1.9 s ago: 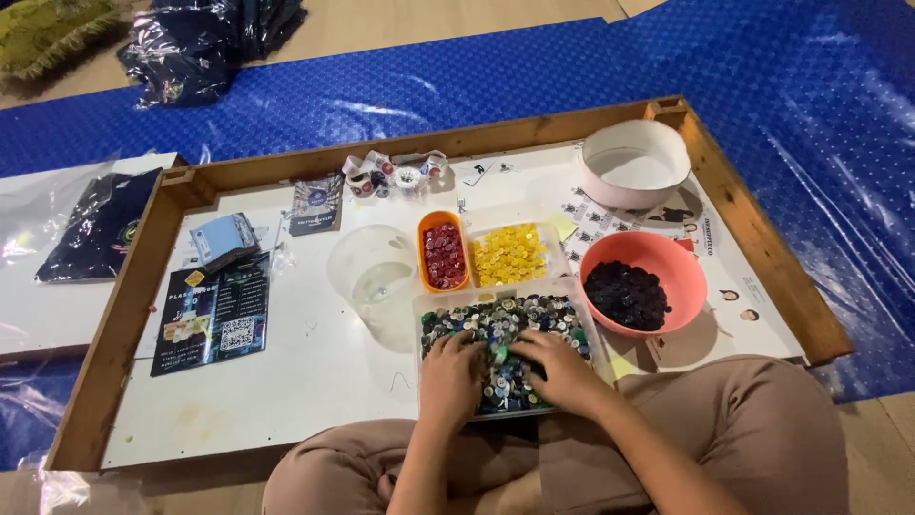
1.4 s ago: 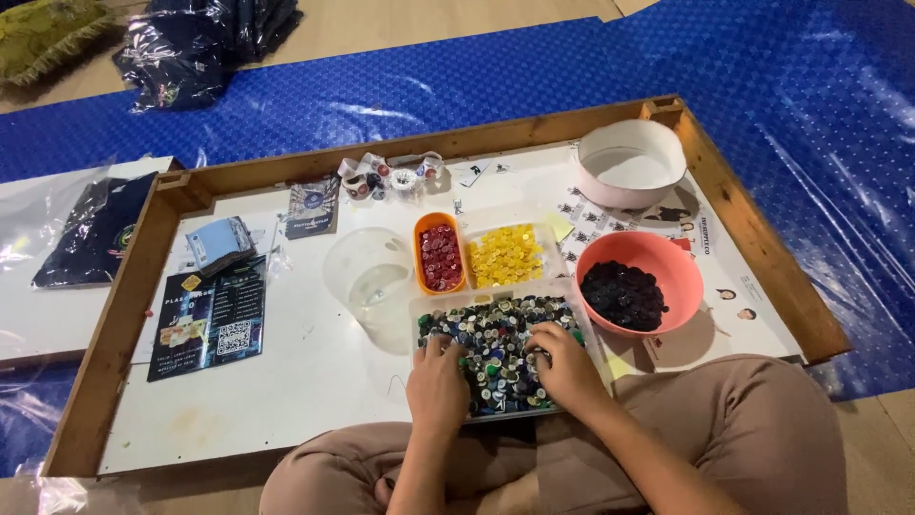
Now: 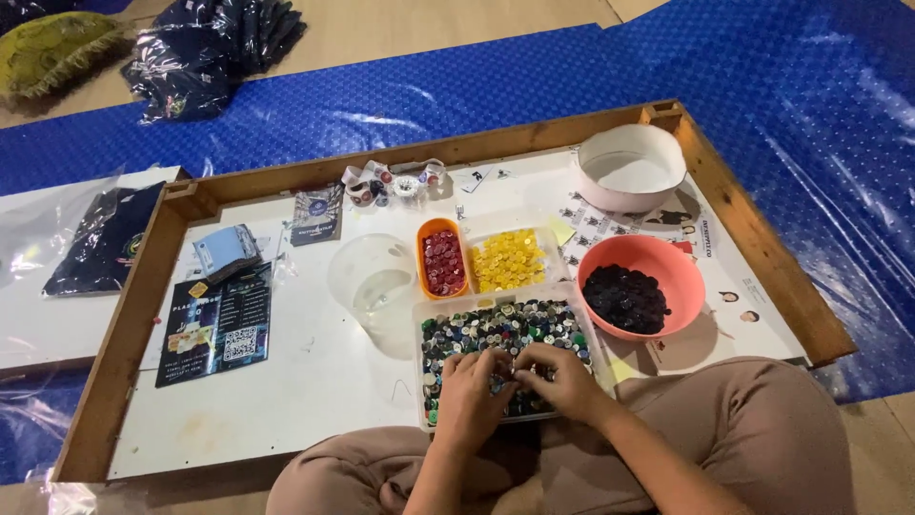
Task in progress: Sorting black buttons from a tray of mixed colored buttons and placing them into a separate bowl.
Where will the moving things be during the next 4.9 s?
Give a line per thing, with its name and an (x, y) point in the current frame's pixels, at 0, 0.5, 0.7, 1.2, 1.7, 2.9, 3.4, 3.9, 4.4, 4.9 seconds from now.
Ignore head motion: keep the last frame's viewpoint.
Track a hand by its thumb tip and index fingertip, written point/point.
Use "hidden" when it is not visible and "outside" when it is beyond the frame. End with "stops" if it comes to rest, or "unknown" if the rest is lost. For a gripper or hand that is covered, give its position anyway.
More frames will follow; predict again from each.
black button: (513, 372) (552, 335) hidden hidden hidden hidden hidden hidden hidden hidden
black button: hidden hidden hidden hidden hidden hidden hidden (534, 369) (613, 304) hidden
left hand: (517, 383)/(507, 364) (505, 376)/(501, 351) (513, 386)/(510, 352) (502, 376)/(496, 333) (494, 360)/(501, 348) (505, 372)/(501, 370) (490, 360)/(478, 373) (527, 379)/(528, 359) (487, 375)/(461, 348) (492, 383)/(491, 358)
right hand: (515, 374)/(514, 378) (552, 331)/(550, 339) (600, 302)/(598, 302) (543, 360)/(524, 340) (540, 358)/(529, 347) (536, 350)/(536, 358) (549, 348)/(540, 337) (541, 347)/(524, 356) (611, 313)/(608, 292) (530, 397)/(524, 368)

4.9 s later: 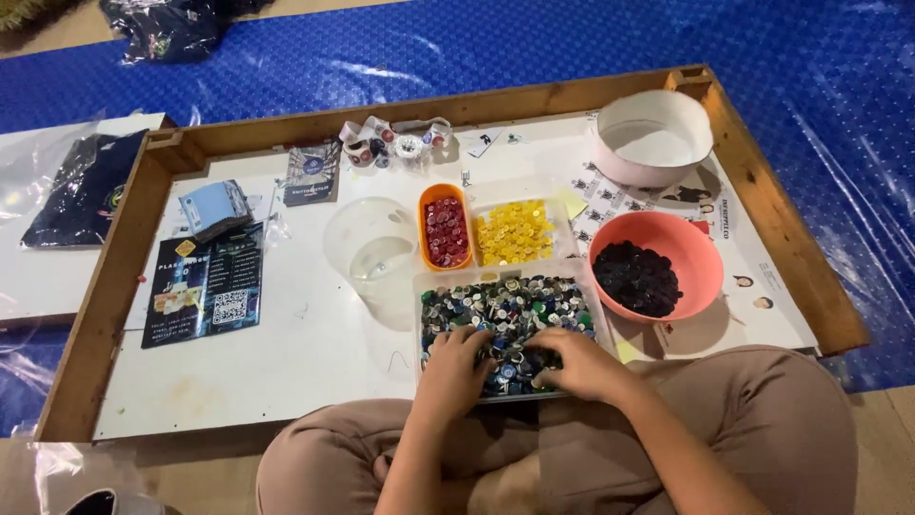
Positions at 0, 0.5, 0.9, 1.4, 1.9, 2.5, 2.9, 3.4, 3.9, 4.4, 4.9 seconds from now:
left hand: (492, 362)/(492, 335) (498, 357)/(499, 334) (477, 345)/(484, 326) (519, 353)/(515, 342) (494, 339)/(500, 332) (482, 354)/(480, 345) (487, 354)/(482, 349) (507, 351)/(512, 348) (510, 346)/(516, 338) (505, 341)/(507, 337) (491, 351)/(510, 324)
right hand: (530, 378)/(525, 347) (529, 350)/(519, 328) (540, 335)/(526, 319) (521, 349)/(516, 344) (554, 321)/(544, 316) (537, 340)/(525, 337) (532, 349)/(522, 345) (526, 348)/(517, 337) (521, 351)/(518, 347) (532, 334)/(524, 335) (589, 292)/(590, 291)

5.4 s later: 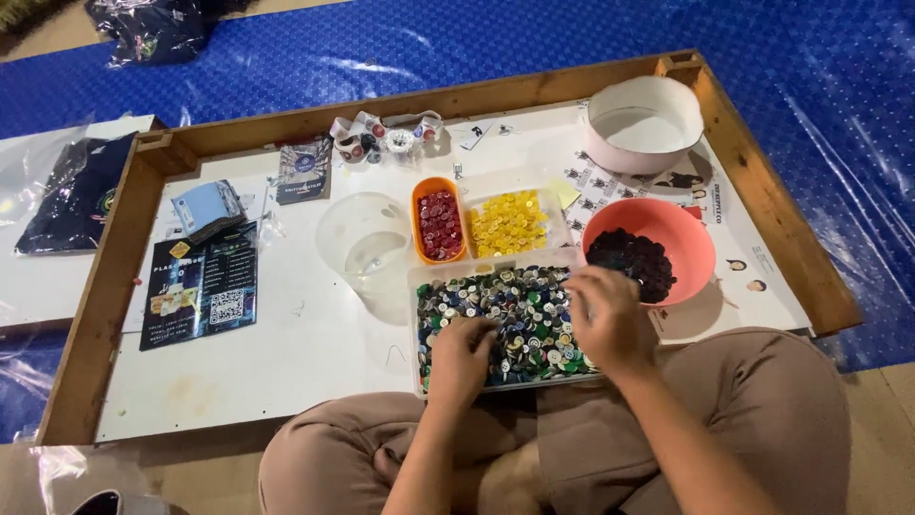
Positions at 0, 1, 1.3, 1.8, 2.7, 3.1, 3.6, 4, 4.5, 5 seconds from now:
left hand: (492, 332)/(497, 327) (493, 330)/(497, 320) (494, 332)/(491, 323) (486, 334)/(495, 325) (480, 339)/(480, 323) (508, 348)/(487, 316) (484, 341)/(489, 324) (460, 334)/(468, 299) (480, 328)/(487, 317) (484, 341)/(486, 335)
right hand: (571, 292)/(563, 289) (611, 269)/(607, 271) (574, 293)/(569, 291) (564, 296)/(564, 294) (551, 315)/(541, 296) (524, 352)/(516, 317) (541, 327)/(531, 304) (563, 307)/(538, 283) (553, 311)/(527, 295) (560, 328)/(547, 322)

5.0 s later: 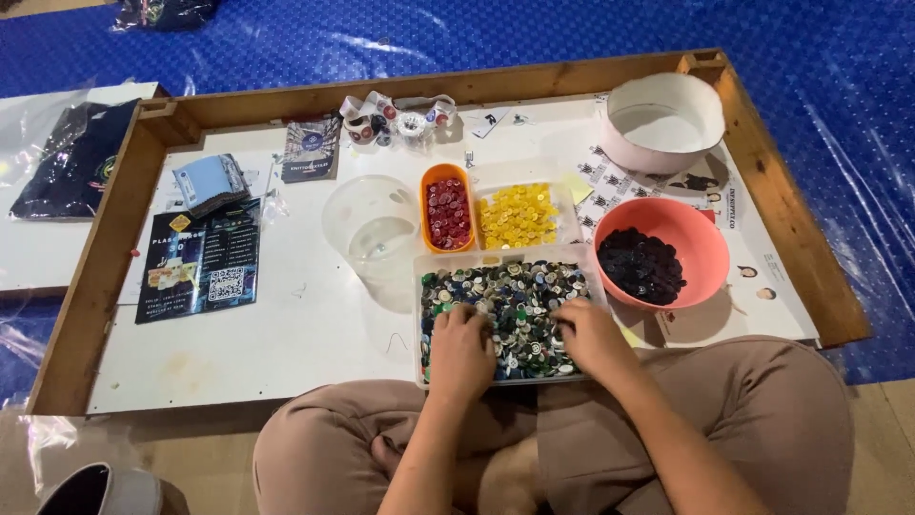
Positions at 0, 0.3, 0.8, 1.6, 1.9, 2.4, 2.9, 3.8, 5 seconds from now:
left hand: (486, 336)/(488, 330) (484, 331)/(487, 306) (492, 330)/(496, 332) (500, 335)/(519, 325) (500, 344)/(512, 333) (488, 330)/(506, 310) (498, 329)/(503, 319) (507, 341)/(510, 330) (496, 331)/(509, 323)
right hand: (563, 327)/(550, 320) (540, 321)/(525, 309) (535, 325)/(523, 317) (622, 271)/(624, 273) (595, 286)/(586, 286) (531, 333)/(518, 328) (535, 329)/(520, 323) (512, 345)/(514, 334) (561, 297)/(557, 290)

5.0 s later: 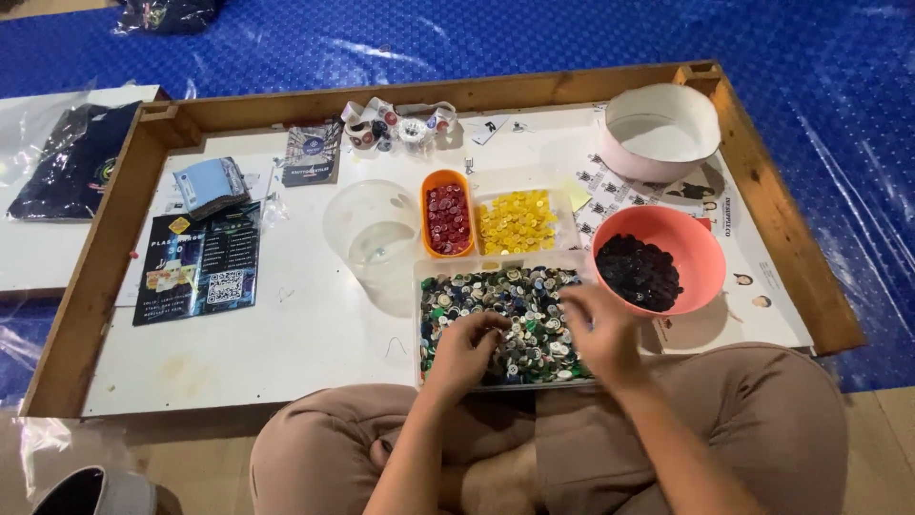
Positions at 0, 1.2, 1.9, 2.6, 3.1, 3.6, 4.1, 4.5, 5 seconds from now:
left hand: (496, 334)/(509, 326) (506, 346)/(493, 283) (462, 328)/(467, 291) (472, 334)/(477, 285) (472, 346)/(480, 341) (479, 351)/(478, 332) (501, 359)/(506, 335) (465, 328)/(477, 318) (463, 330)/(481, 304)
right hand: (560, 301)/(557, 293) (504, 353)/(491, 304) (565, 308)/(556, 283) (510, 355)/(490, 325) (566, 367)/(550, 376) (554, 333)/(546, 319) (521, 345)/(507, 326) (545, 315)/(532, 301) (548, 323)/(525, 300)

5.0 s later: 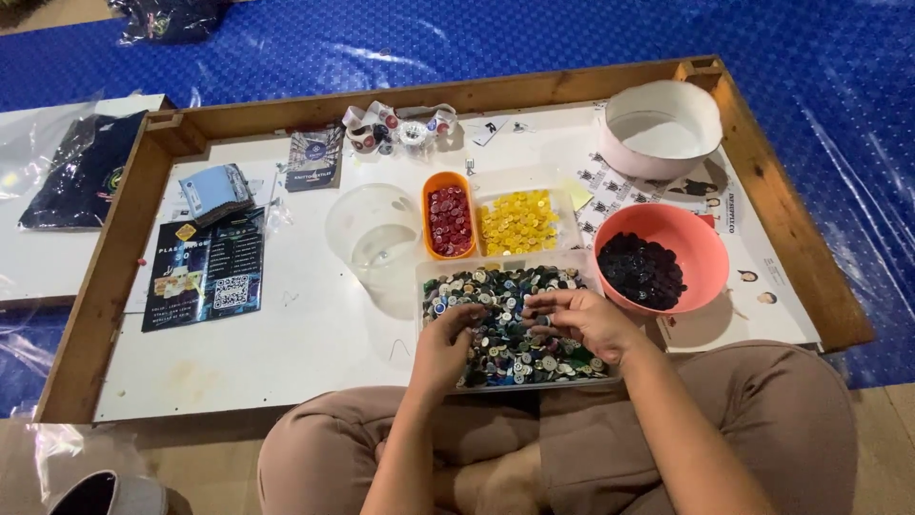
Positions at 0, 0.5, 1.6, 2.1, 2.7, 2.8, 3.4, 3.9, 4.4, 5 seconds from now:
black button: hidden hidden (495, 330) (629, 270) hidden hidden hidden hidden hidden hidden
black button: hidden hidden hidden hidden (502, 322) (503, 322) (611, 265) hidden hidden hidden
black button: hidden hidden hidden hidden hidden hidden hidden (497, 325) (497, 331) (633, 262)
left hand: (466, 333)/(483, 307) (474, 335)/(482, 303) (496, 338)/(494, 321) (492, 350)/(489, 324) (487, 328)/(492, 317) (489, 326)/(494, 315) (491, 334)/(498, 314) (492, 324)/(497, 321) (493, 320)/(500, 325) (478, 335)/(483, 303)
right hand: (551, 325)/(527, 302) (539, 317)/(528, 306) (500, 331)/(493, 322) (621, 275)/(625, 269) (511, 323)/(502, 319) (506, 322)/(502, 319) (614, 262)/(612, 265) (506, 325)/(497, 319) (499, 338)/(496, 322) (630, 266)/(632, 259)

